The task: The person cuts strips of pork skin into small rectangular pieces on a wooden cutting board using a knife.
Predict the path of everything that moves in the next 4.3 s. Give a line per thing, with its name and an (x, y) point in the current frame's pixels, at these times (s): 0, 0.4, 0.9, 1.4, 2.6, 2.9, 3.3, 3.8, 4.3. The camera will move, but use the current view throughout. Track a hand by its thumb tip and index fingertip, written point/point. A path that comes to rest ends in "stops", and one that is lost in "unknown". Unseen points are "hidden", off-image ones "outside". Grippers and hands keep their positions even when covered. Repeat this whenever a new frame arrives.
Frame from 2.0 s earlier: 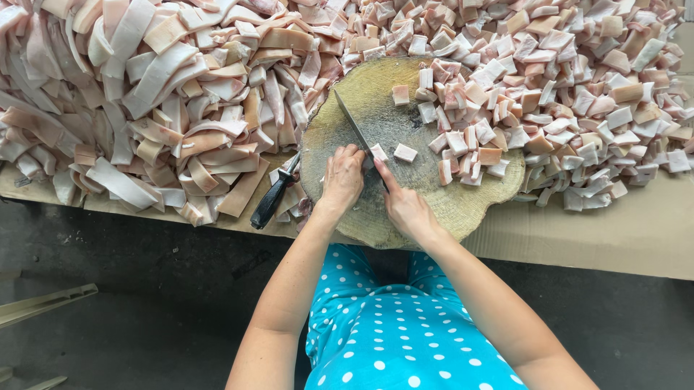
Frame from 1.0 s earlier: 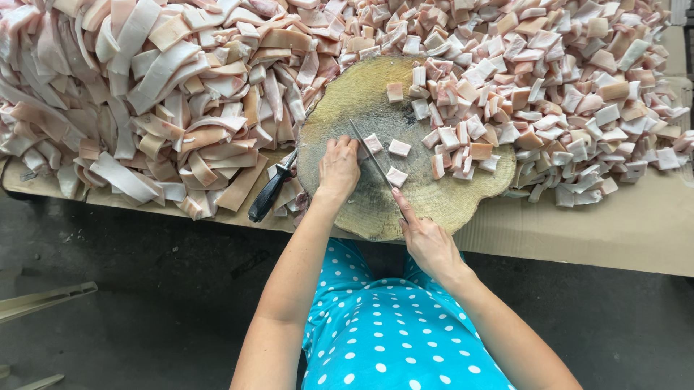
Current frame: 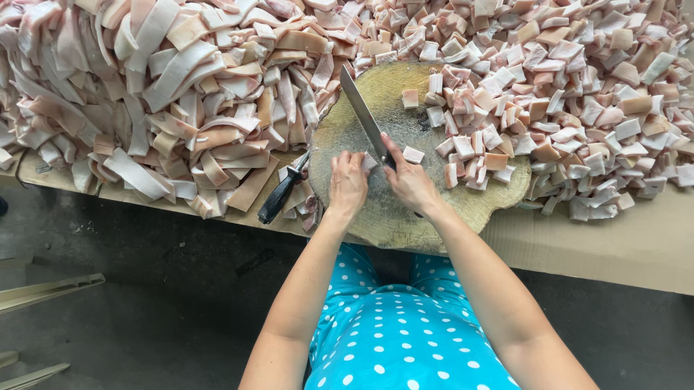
kitchen knife: (371, 128) (384, 155) (376, 169) (358, 130) (396, 148) (405, 146) (401, 146) (382, 151) (373, 159)
pork skin strip: (230, 120) (230, 120) (230, 120) (230, 120) (220, 121) (242, 93) (335, 128) (359, 160) (341, 163)
left hand: (365, 171)/(363, 155) (330, 152)/(335, 131) (349, 156)/(353, 151) (364, 169)/(364, 157) (239, 113)/(242, 107) (229, 64)/(248, 67) (341, 126)/(343, 123) (359, 167)/(363, 151) (354, 154)/(360, 150)
right hand: (384, 167)/(386, 130) (404, 207)/(406, 171) (402, 226)/(397, 187) (381, 183)/(378, 145) (407, 193)/(414, 160) (412, 193)/(420, 159) (410, 192)/(418, 158) (395, 203)/(402, 168) (395, 211)/(392, 173)

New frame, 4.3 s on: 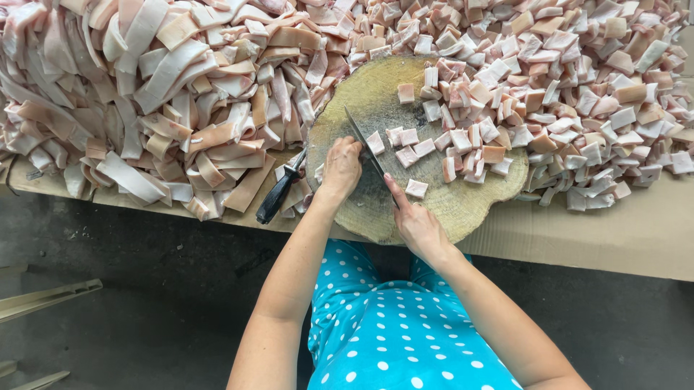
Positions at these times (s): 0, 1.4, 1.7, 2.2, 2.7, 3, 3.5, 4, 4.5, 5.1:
kitchen knife: (372, 158) (379, 160) (360, 128) (377, 127) (382, 169) (371, 154) (363, 119) (378, 139) (397, 148) (401, 151)
pork skin strip: (340, 164) (364, 150) (366, 150) (348, 152) (361, 145) (363, 149) (364, 153) hidden hidden hidden
pork skin strip: (282, 96) (282, 96) (282, 96) (282, 96) (282, 96) (282, 96) (282, 96) (282, 96) (286, 89) (306, 94)
left hand: (353, 154)/(358, 150) (355, 151)/(363, 144) (359, 156)/(365, 149) (334, 162)/(333, 137) (355, 149)/(357, 144) (357, 153)/(359, 153) (363, 160)/(359, 152) (321, 136)/(324, 124) (290, 101)/(286, 96) (300, 121)/(303, 104)
right hand: (395, 210)/(391, 172) (402, 211)/(398, 173) (385, 180)/(378, 142) (395, 175)/(394, 139) (404, 219)/(399, 182) (398, 206)/(391, 168) (379, 157)/(378, 118) (396, 188)/(405, 151) (409, 193)/(412, 160) (414, 198)/(420, 162)

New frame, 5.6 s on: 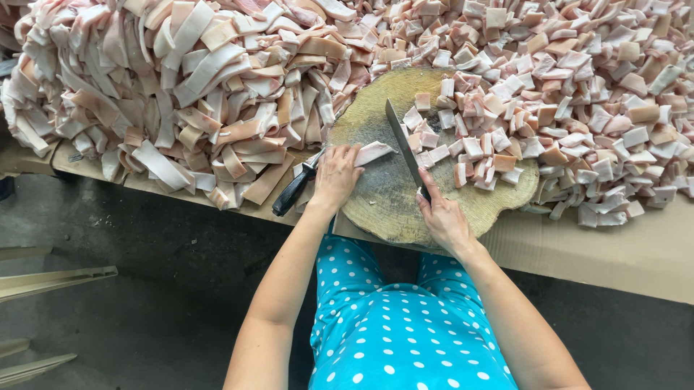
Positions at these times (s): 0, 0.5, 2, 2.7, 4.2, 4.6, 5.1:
kitchen knife: (410, 158) (388, 172) (395, 152) (404, 153) (380, 161) (380, 171) (368, 134)
pork skin strip: (356, 158) (366, 155) (378, 161) (377, 147) (363, 153) (363, 158) (368, 161)
left hand: (362, 173)/(359, 148) (361, 154)/(363, 154) (377, 174)/(378, 157) (370, 158)/(369, 145) (362, 159)/(357, 151) (355, 158)/(359, 158) (366, 168)/(366, 158)
right hand: (418, 199)/(423, 166) (412, 227)/(409, 193) (408, 201)/(410, 166) (418, 203)/(423, 169) (402, 212)/(402, 179) (399, 222)/(398, 187) (381, 171)/(382, 137)

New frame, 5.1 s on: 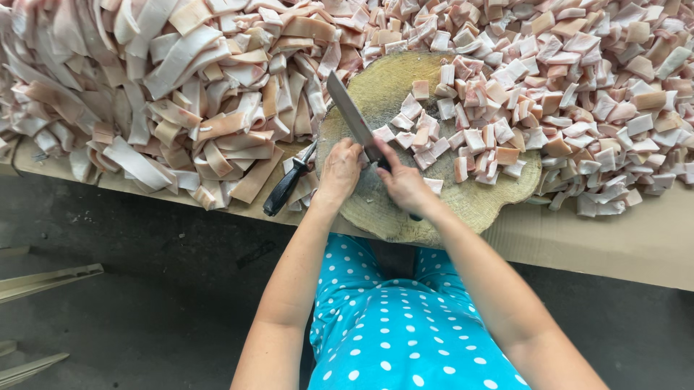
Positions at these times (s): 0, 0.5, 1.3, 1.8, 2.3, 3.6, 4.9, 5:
kitchen knife: (362, 130) (399, 133) (419, 132) (414, 137) (399, 160) (384, 112) (354, 111) (372, 123)
pork skin strip: (363, 158) (378, 128) hidden hidden hidden hidden hidden hidden
pork skin strip: hidden hidden (314, 96) (358, 150) (365, 151) (363, 150) (349, 159) (355, 154)
left hand: (361, 165)/(360, 154) (369, 150)/(367, 121) (313, 101)/(313, 96) (334, 174)/(340, 143) (376, 163)/(369, 138) (365, 164)/(365, 128) (368, 163)/(366, 141) (360, 171)/(356, 138)
right hand: (376, 169)/(378, 133) (411, 184)/(423, 148) (428, 180)/(437, 147) (422, 182)/(430, 147) (413, 209)/(416, 176) (395, 160)/(398, 127) (380, 162)/(372, 128) (390, 164)/(389, 127)

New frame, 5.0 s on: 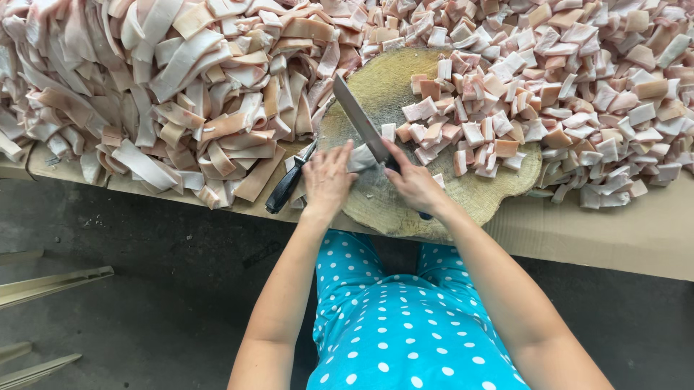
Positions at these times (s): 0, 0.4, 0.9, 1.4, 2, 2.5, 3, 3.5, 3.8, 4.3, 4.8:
kitchen knife: (368, 130) (395, 139) (382, 163) (355, 115) (368, 141) (378, 166) (360, 137) (386, 125) (372, 151) (373, 178) (343, 125)
pork skin strip: (352, 160) (359, 149) (361, 153) (361, 152) (354, 157) (357, 146) (360, 149) (356, 152) (355, 152) (353, 159) (354, 153)
left hand: (358, 177)/(353, 144) (358, 161)/(357, 140) (355, 153)/(361, 144) (358, 152)/(365, 140) (346, 172)/(350, 143) (349, 148)/(352, 144) (352, 156)/(356, 148) (336, 147)/(332, 120) (355, 161)/(346, 149) (346, 161)/(350, 158) (352, 166)/(355, 160)
right hand: (387, 170)/(385, 133) (413, 186)/(421, 150) (406, 217)/(402, 179) (378, 166)/(374, 131) (389, 184)/(388, 149) (401, 220)/(397, 184) (385, 191)/(380, 154) (397, 168)/(399, 132) (394, 197)/(396, 162) (399, 235)/(396, 197) (369, 181)/(366, 147)

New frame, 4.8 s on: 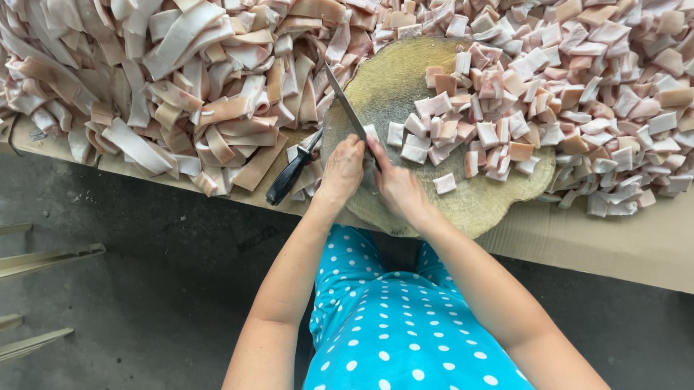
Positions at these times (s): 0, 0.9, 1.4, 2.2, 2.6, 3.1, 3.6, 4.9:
kitchen knife: (351, 115) (420, 141) (394, 144) (400, 141) (394, 146) (427, 146) (426, 144) (381, 97)
pork skin strip: (335, 85) (335, 85) (329, 95) (339, 93) (317, 100) (373, 122) (375, 147) (358, 155)
left hand: (358, 158)/(362, 152) (353, 107)/(358, 92) (328, 124)/(324, 108) (335, 116)/(330, 106) (302, 98)/(304, 106) (329, 121)/(338, 121) (356, 152)/(351, 122) (385, 149)/(387, 133)
right hand: (375, 175)/(375, 140) (428, 196)/(440, 158) (410, 194)/(415, 160) (412, 194)/(420, 157) (408, 198)/(412, 161) (434, 199)/(442, 162) (434, 198)/(443, 162) (398, 155)/(400, 115)

